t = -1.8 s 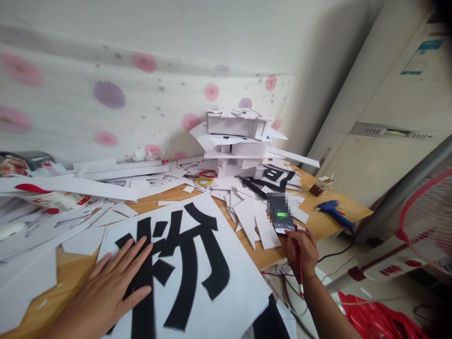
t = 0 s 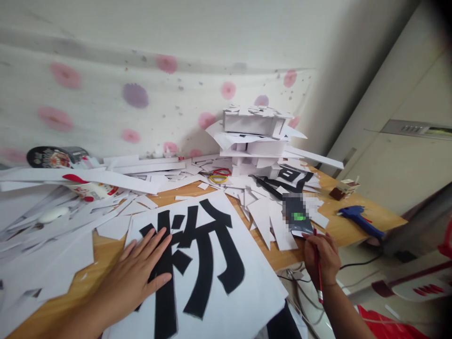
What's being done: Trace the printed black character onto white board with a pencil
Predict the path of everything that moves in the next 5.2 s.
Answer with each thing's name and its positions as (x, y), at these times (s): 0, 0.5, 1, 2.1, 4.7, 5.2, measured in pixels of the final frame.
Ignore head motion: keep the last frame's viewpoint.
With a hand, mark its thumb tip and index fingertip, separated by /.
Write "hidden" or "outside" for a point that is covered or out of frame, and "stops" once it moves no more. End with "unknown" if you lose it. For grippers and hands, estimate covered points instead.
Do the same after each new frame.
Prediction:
red pencil: (319, 267) (318, 268) (319, 268) (237, 315) hidden hidden
right hand: (308, 239)/(305, 240) (307, 240)/(304, 239) (306, 241)/(305, 240) (211, 319)/(208, 279) unknown

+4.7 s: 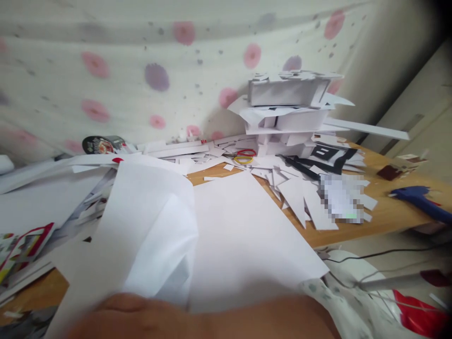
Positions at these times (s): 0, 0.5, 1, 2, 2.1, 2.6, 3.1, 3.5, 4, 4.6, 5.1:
red pencil: hidden hidden (353, 327) (206, 177) (209, 179) (211, 179) (211, 180) (211, 182) (211, 181) (216, 178) (217, 177)

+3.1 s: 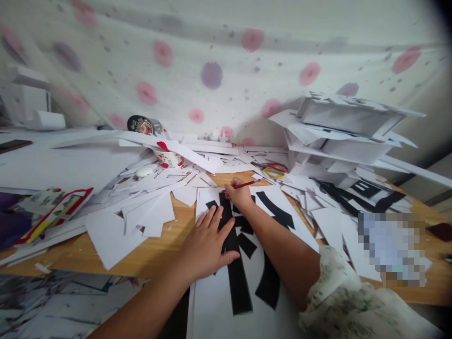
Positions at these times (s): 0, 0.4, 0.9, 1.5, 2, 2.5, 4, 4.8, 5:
red pencil: (243, 185) (243, 186) (243, 185) (248, 184) (249, 183) (251, 182) (255, 192) (249, 196) (247, 197)
left hand: (238, 254)/(234, 220) (237, 254)/(234, 220) (234, 232)/(227, 213) (226, 214)/(224, 206) (224, 214)/(223, 204) (226, 213)/(225, 199) (227, 213)/(230, 199) (210, 204)/(220, 200) (210, 205)/(220, 201)
right hand: (225, 186)/(231, 188) (227, 184)/(233, 187) (228, 187)/(232, 189) (231, 187)/(235, 190) (236, 186)/(239, 188) (237, 185)/(241, 187) (240, 198)/(245, 200) (226, 199)/(235, 203) (225, 200)/(234, 203)

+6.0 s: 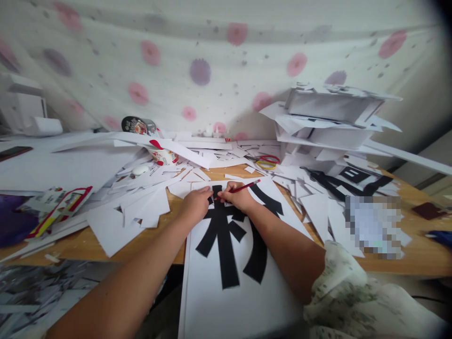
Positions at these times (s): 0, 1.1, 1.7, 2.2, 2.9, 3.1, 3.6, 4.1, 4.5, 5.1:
red pencil: (240, 188) (295, 286) (297, 291) (305, 298) (304, 297) (304, 295) (305, 295) (375, 316) (385, 312) (397, 329)
five-sided white foam board piece: (152, 206) (152, 206) (152, 206) (160, 206) (190, 202) (197, 200) (202, 203) (249, 225) (250, 230) (250, 232)
pointed white foam board piece: hidden hidden hidden hidden hidden hidden hidden (260, 198) (243, 201) (258, 204)
left hand: (204, 200)/(214, 193) (205, 201)/(215, 195) (149, 202)/(148, 194) (166, 218)/(163, 195) (191, 213)/(199, 186) (207, 223)/(202, 181) (213, 223)/(208, 185) (274, 257)/(246, 201) (274, 262)/(245, 200) (278, 265)/(248, 207)
right hand: (217, 194)/(227, 197) (274, 285)/(264, 263) (277, 273)/(266, 260) (278, 273)/(267, 261) (279, 273)/(267, 260) (278, 272)/(268, 260) (278, 273)/(267, 260) (284, 251)/(275, 245) (280, 249)/(274, 243) (280, 255)/(272, 250)

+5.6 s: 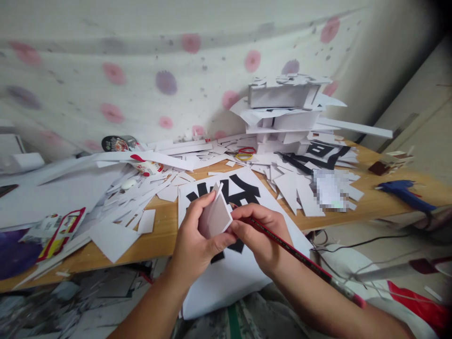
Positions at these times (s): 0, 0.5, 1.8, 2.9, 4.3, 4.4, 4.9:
red pencil: (298, 255) (297, 259) (298, 238) (288, 222) (323, 226) (299, 203) (288, 225)
five-sided white foam board piece: (218, 216) (215, 218) (216, 224) (218, 224) (218, 232) (218, 232) (236, 228)
pointed white foam board piece: (213, 193) (200, 192) hidden hidden hidden hidden (215, 250)
left hand: (232, 233)/(215, 194) (230, 227)/(207, 192) (206, 219)/(227, 211) (205, 215)/(226, 208) (191, 209)/(235, 210) (193, 209)/(235, 210) (217, 217)/(229, 213)
right hand: (229, 224)/(229, 223) (234, 225)/(229, 227) (237, 218)/(233, 221) (243, 219)/(241, 210) (280, 187)/(278, 184) (281, 182)/(282, 176) (246, 209)/(243, 208)

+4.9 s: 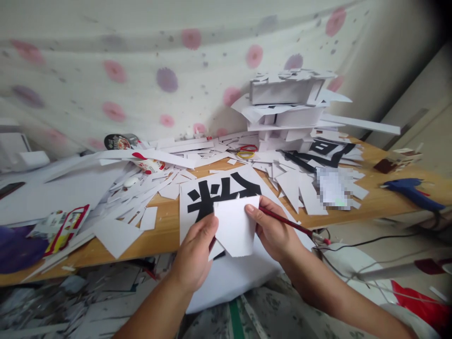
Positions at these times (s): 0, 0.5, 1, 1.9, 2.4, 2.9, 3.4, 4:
red pencil: (290, 223) (295, 224) (297, 222) (303, 229) (296, 228) (297, 232) (296, 236) (293, 249)
five-sided white foam board piece: (236, 225) (244, 231) (243, 233) (241, 238) (251, 235) (251, 236) (249, 233) (240, 217)
pointed white foam board piece: (215, 247) (207, 217) (208, 216) (218, 230) (217, 231) (210, 228) (207, 224) (188, 221)
left hand: (217, 214)/(230, 210) (214, 214)/(216, 208) (218, 213)/(218, 204) (228, 220)/(226, 232) (225, 223)/(229, 234) (217, 226)/(223, 235) (215, 230)/(221, 237) (192, 219)/(200, 222)
right hand: (247, 206)/(244, 206) (249, 209)/(246, 205) (250, 208)/(250, 208) (254, 212)/(252, 211) (252, 215)/(251, 214) (251, 216)/(250, 212) (247, 216)/(247, 213) (241, 223)/(239, 220)

